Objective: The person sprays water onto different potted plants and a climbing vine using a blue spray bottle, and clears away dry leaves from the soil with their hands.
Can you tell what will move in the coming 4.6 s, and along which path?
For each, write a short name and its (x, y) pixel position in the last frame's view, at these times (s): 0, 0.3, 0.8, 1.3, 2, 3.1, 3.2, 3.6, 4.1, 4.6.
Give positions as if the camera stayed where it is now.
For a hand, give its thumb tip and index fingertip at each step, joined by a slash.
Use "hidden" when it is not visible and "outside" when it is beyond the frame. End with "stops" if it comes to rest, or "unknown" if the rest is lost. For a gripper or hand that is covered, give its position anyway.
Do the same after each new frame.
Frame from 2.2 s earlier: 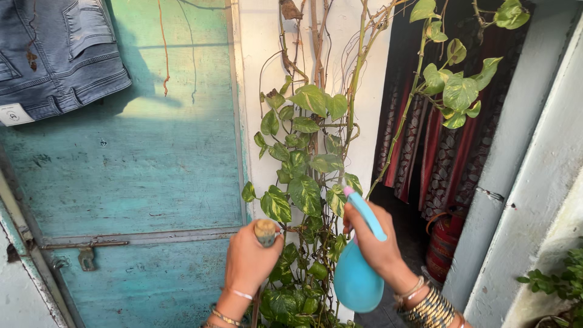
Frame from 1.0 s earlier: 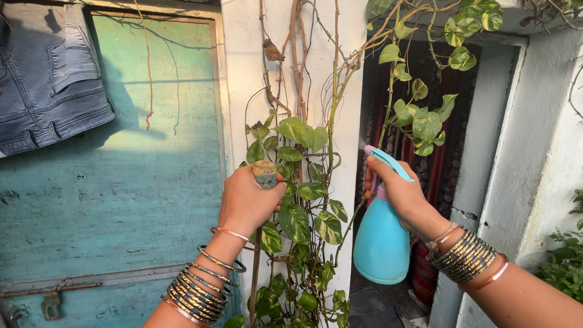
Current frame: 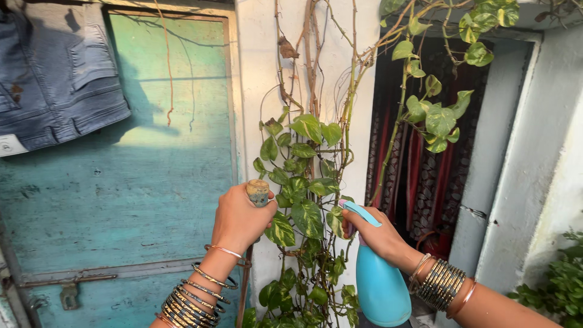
blue spray bottle: (380, 276) (405, 270) (423, 240) (421, 254) (442, 160) (428, 209) (424, 224) (414, 316) outside outside
wooden-handled metal digging rod: (258, 196) (280, 191) (298, 197) (304, 193) (304, 117) (330, 122) (324, 149) (295, 240) outside outside
left hand: (272, 203)/(270, 201) (294, 199)/(291, 197) (313, 202)/(309, 204) (320, 197)/(314, 197) (321, 125)/(316, 123) (353, 129)/(346, 130) (347, 156)/(341, 154) (318, 244)/(312, 243) outside outside
right hand: (346, 212)/(347, 233) (374, 200)/(376, 221) (421, 168)/(411, 185) (408, 190)/(405, 210) (453, 78)/(443, 101) (414, 129)/(409, 157) (415, 146)/(408, 171) (393, 235)/(391, 260) (334, 325)/outside outside

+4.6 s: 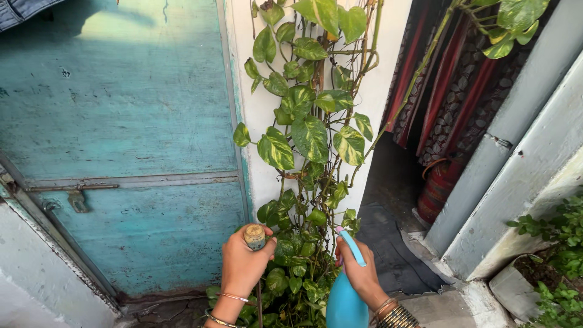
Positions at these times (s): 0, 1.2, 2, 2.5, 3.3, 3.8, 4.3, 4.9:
blue spray bottle: (347, 301) (435, 220) outside outside outside outside outside outside
wooden-handled metal digging rod: (254, 240) (306, 172) outside outside outside outside outside outside
left hand: (273, 239)/(270, 237) (337, 167)/(325, 172) outside outside outside outside outside outside
right hand: (340, 239)/(338, 255) (422, 205)/(413, 213) outside outside outside outside outside outside

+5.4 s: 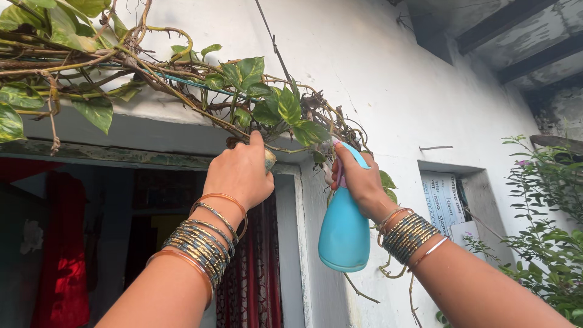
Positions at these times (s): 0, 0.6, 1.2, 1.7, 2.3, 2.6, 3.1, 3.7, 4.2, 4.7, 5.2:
blue spray bottle: (344, 223) (361, 243) (426, 282) outside outside hidden hidden hidden hidden hidden hidden
wooden-handled metal digging rod: (270, 160) (286, 169) (324, 213) (319, 291) outside outside outside hidden outside outside outside
left hand: (263, 174)/(252, 147) (282, 183)/(269, 165) (322, 226)/(309, 211) (323, 303)/(308, 265) outside outside unknown
right hand: (338, 143)/(336, 169) (349, 160)/(345, 185) (403, 204)/(403, 230) (405, 258)/(400, 280) outside unknown

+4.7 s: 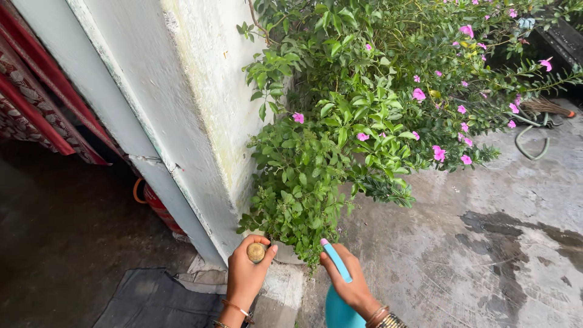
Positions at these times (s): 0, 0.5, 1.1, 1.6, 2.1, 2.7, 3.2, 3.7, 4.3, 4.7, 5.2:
blue spray bottle: (343, 302) (355, 302) (377, 289) (363, 289) (339, 258) (308, 218) (297, 204) (329, 220) (433, 207) (503, 209) outside
wooden-handled metal digging rod: (256, 252) (270, 247) (273, 234) (257, 224) (246, 218) (235, 203) (243, 193) (269, 175) (373, 124) (457, 130) outside
left hand: (275, 247)/(266, 246) (289, 240)/(279, 240) (292, 229)/(282, 228) (275, 222)/(267, 220) (262, 215)/(255, 215) (250, 200)/(244, 199) (258, 191)/(252, 190) (283, 176)/(278, 172) (381, 129)/(388, 117) (466, 135)/(483, 116) outside
right hand: (324, 256)/(327, 261) (331, 254)/(338, 260) (361, 244)/(363, 255) (358, 244)/(358, 261) (340, 209)/(338, 221) (313, 169)/(310, 186) (296, 168)/(298, 181) (336, 193)/(339, 188) (447, 170)/(452, 164) (519, 170)/(526, 160) outside

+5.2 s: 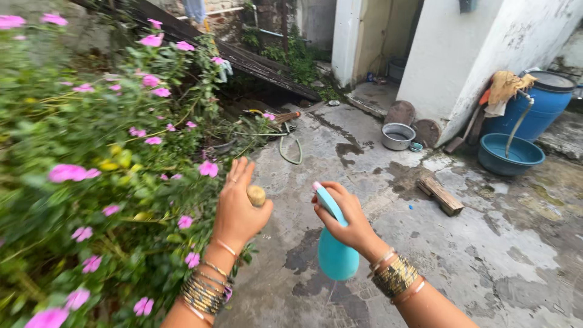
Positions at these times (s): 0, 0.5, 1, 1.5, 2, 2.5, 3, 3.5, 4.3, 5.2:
blue spray bottle: (338, 249) (322, 144) (306, 89) (286, 78) (265, 73) (244, 70) (229, 79) (219, 99) (228, 135) (230, 152)
wooden-handled metal digging rod: (256, 196) (266, 113) (255, 68) (246, 55) (231, 53) (216, 62) (205, 75) (203, 87) (210, 130) (216, 165)
left hand: (267, 197)/(251, 163) (273, 115)/(262, 93) (261, 69)/(252, 56) (252, 54)/(246, 46) (236, 53)/(230, 47) (220, 62)/(210, 57) (208, 75)/(199, 71) (206, 87)/(198, 85) (213, 129)/(210, 130) (220, 169)/(219, 168)
right hand: (317, 209)/(314, 194) (312, 115)/(311, 115) (299, 69)/(298, 70) (279, 62)/(278, 62) (257, 59)/(254, 59) (231, 62)/(228, 64) (215, 73)/(212, 76) (204, 96)/(202, 98) (218, 133)/(217, 134) (223, 148)/(221, 151)

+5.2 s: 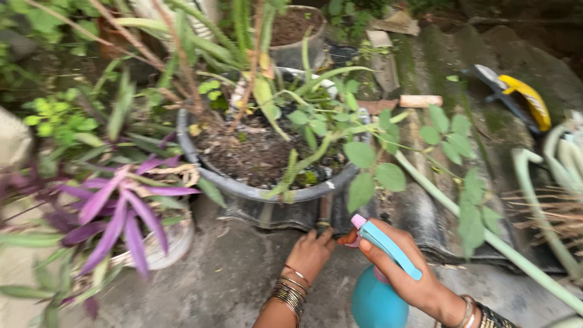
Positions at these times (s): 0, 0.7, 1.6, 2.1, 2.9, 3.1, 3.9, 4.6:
blue spray bottle: (379, 293) outside outside outside (142, 322) (177, 300) outside outside
wooden-handled metal digging rod: (323, 226) (318, 245) stops
left hand: (324, 250)/(328, 242) (49, 301)/(63, 289) outside outside outside outside (56, 317)/(26, 256) outside
right hand: (362, 245)/(351, 240) (103, 299)/(107, 299) (83, 291)/(108, 302) (65, 319)/(88, 324) (78, 242)/(101, 254) (126, 219)/(146, 239) outside/(3, 278) (166, 208)/(174, 209)

